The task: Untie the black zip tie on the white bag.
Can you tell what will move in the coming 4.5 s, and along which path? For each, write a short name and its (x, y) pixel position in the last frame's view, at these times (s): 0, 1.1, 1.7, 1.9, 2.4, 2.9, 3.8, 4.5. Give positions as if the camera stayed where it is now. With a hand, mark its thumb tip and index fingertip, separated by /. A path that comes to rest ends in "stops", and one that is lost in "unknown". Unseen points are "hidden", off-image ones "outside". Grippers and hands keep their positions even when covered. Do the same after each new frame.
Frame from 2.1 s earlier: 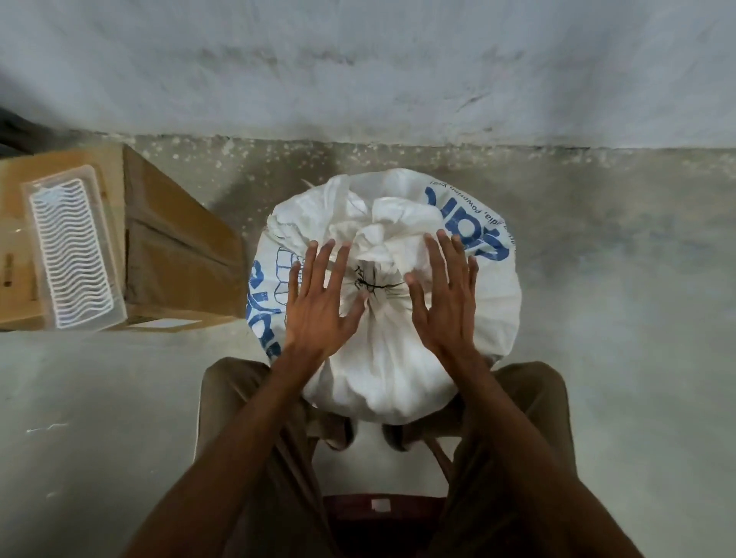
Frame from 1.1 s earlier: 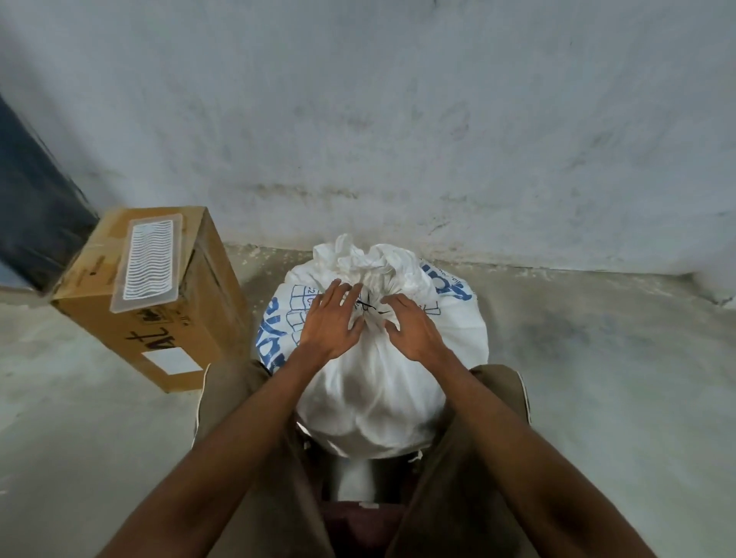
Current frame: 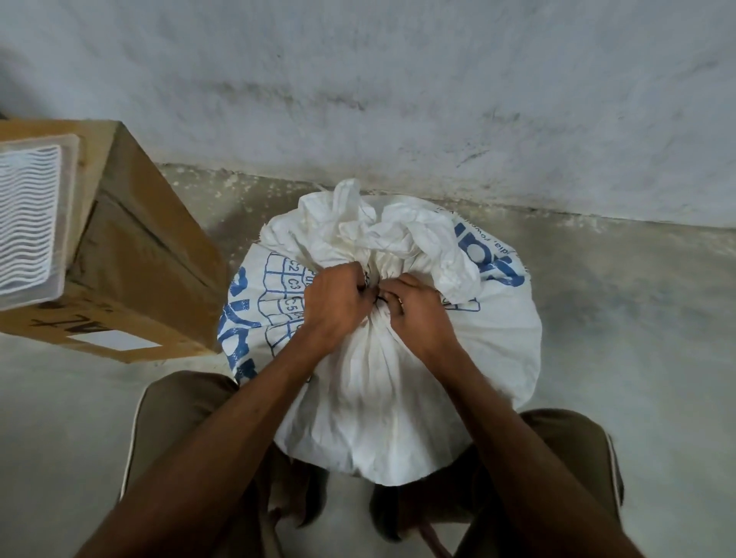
black zip tie: (377, 293) (373, 298) (378, 299) (376, 300) (380, 298) (383, 299) (355, 292) (370, 293)
left hand: (375, 284)/(361, 289) (358, 291)/(360, 289) (370, 288)/(371, 281) (365, 288)/(376, 281) (386, 286)/(376, 289) (385, 285)/(373, 286) (337, 276)/(326, 285) (371, 299)/(362, 291)
right hand: (395, 297)/(381, 291) (384, 287)/(395, 300) (388, 287)/(398, 304) (389, 289)/(400, 304) (389, 287)/(397, 300) (390, 289)/(397, 298) (371, 300)/(371, 297) (371, 295)/(374, 294)

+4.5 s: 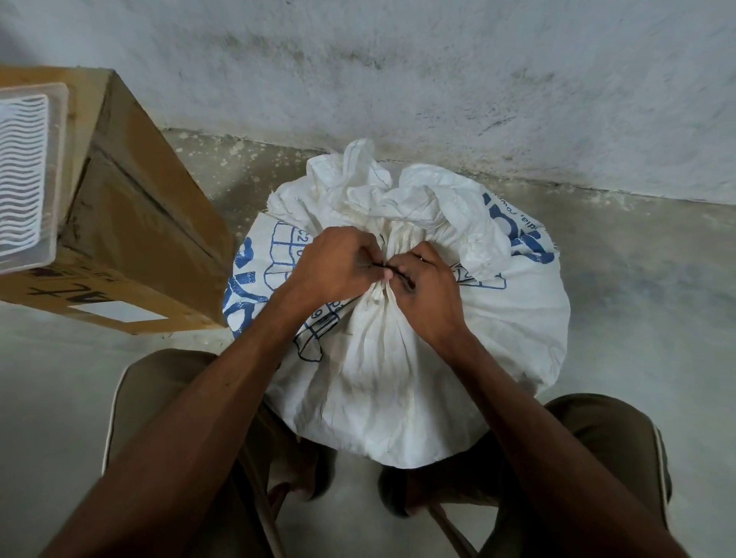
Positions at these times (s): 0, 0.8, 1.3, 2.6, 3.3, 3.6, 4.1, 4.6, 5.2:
left hand: (390, 272)/(379, 263) (368, 258)/(367, 264) (350, 263)/(365, 258) (375, 272)/(384, 264) (378, 271)/(385, 265) (377, 269)/(384, 264) (376, 268)/(383, 264) (383, 268)/(390, 260) (384, 268)/(385, 261)
right hand: (390, 269)/(393, 268) (398, 271)/(397, 269) (390, 266)/(394, 268) (402, 266)/(403, 267) (414, 276)/(406, 272) (405, 269)/(403, 265) (411, 269)/(406, 270) (403, 267)/(401, 264) (406, 264)/(404, 261)

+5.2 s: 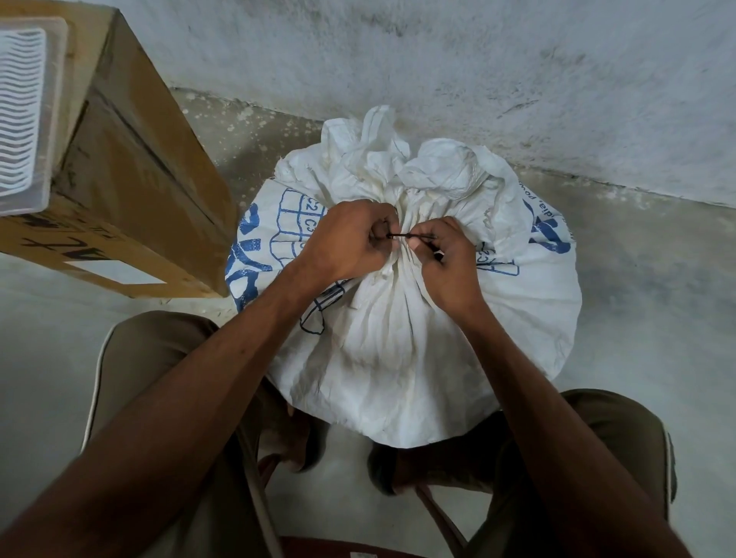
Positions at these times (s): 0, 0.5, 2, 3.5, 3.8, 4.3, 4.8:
black zip tie: (401, 235) (403, 232) (375, 218) (412, 332) (416, 328) (355, 285) (49, 102)
left hand: (392, 244)/(394, 236) (387, 237)/(394, 234) (361, 195)/(370, 193) (398, 388)/(405, 376) (404, 378)/(406, 367) (312, 335)/(314, 337) outside
right hand: (416, 241)/(414, 239) (413, 242)/(414, 241) (415, 235)/(415, 237) (452, 361)/(444, 353) (432, 371)/(427, 361) (350, 310)/(354, 310) outside

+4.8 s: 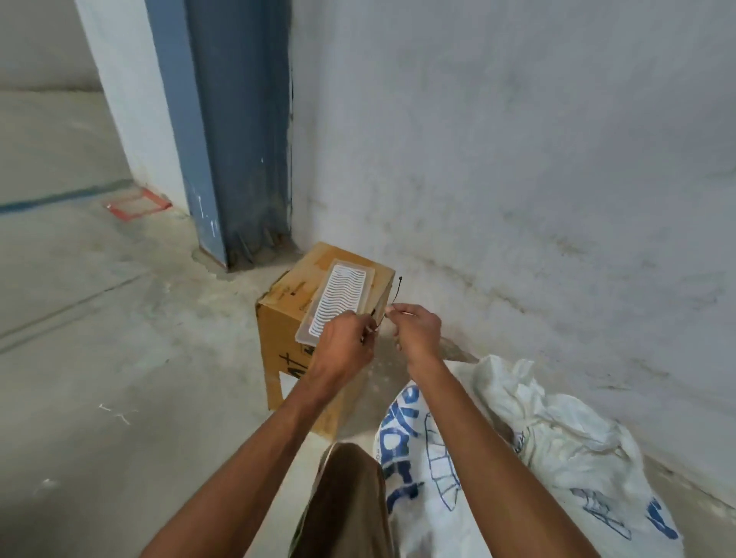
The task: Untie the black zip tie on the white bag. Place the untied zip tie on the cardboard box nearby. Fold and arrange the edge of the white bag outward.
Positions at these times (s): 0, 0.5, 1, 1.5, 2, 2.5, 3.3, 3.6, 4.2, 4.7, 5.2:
black zip tie: (383, 316) (346, 301) (344, 310) (330, 315) stops
white sack with blue print: (523, 477) (523, 477) (523, 477) (523, 477) (507, 509) (505, 510) (518, 539) (522, 548) (525, 555) outside outside
left hand: (369, 333)/(374, 326) (341, 309)/(341, 306) (354, 333)/(353, 322) (489, 461)/(484, 457) (527, 469)/(521, 463) (515, 458)/(514, 448) outside (549, 527)/(542, 544) (604, 549)/(628, 519) (679, 517)/(669, 486) outside
right hand: (388, 310)/(391, 308) (351, 306)/(346, 300) (372, 328)/(368, 323) (503, 465)/(502, 456) (540, 474)/(540, 481) (536, 477)/(537, 478) outside outside outside outside outside

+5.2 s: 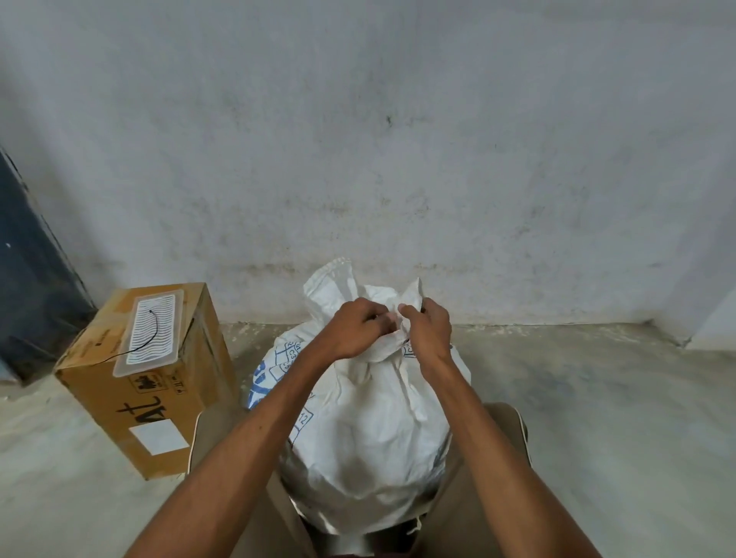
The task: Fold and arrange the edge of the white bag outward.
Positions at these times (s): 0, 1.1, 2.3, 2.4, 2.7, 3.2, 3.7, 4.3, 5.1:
white sack with blue print: (361, 403) (360, 390) (347, 386) (347, 385) (355, 378) (360, 371) (349, 357) (353, 359) (359, 367)
left hand: (389, 316)/(387, 337) (362, 339)/(352, 313) (268, 337)/(263, 310) (295, 315)/(293, 285) (325, 292)/(331, 255) (355, 280)/(341, 274) (338, 251)/(332, 250) (334, 244)/(336, 242) (348, 264)/(352, 269)
right hand: (403, 309)/(413, 321) (413, 339)/(418, 330) (374, 285)/(377, 273) (370, 273)/(368, 263) (397, 259)/(379, 260) (391, 250)/(401, 233) (359, 249)/(359, 240) (367, 241)/(370, 251) (369, 254)/(380, 273)

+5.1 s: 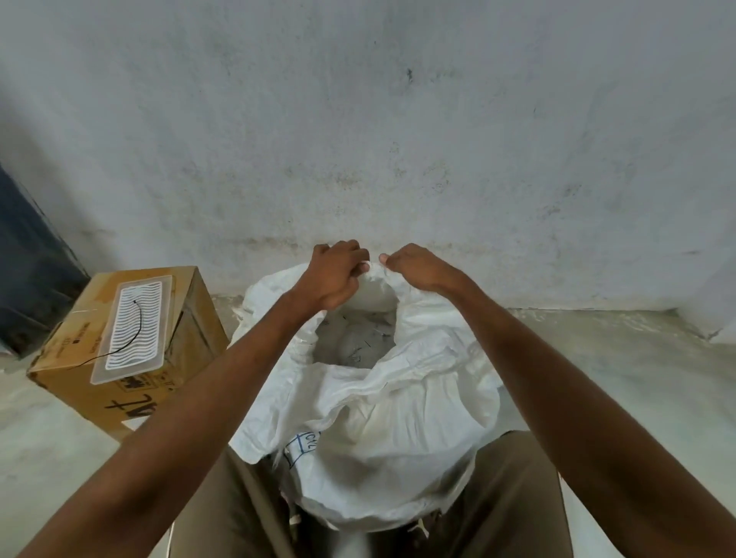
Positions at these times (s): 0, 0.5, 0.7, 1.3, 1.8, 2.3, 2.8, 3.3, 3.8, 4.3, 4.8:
white sack with blue print: (367, 399) (369, 394) (364, 392) (367, 396) (375, 398) (382, 393) (385, 397) (388, 394) (395, 388) (393, 393) (391, 392)
left hand: (356, 267)/(361, 272) (376, 272)/(374, 267) (363, 256)/(354, 270) (381, 266)/(384, 261) (381, 264)/(369, 278) (418, 271)/(405, 286) (443, 269)/(433, 286) (478, 278)/(465, 291) (478, 282)/(482, 258) (484, 267)/(476, 280) (488, 259)/(464, 280)
right hand: (382, 258)/(394, 280) (398, 264)/(406, 279) (371, 258)/(394, 255) (412, 263)/(408, 271) (430, 282)/(442, 308) (447, 277)/(460, 284) (458, 263)/(456, 289) (490, 260)/(476, 284) (516, 236)/(494, 261) (495, 265)/(503, 295) (503, 264)/(497, 298)

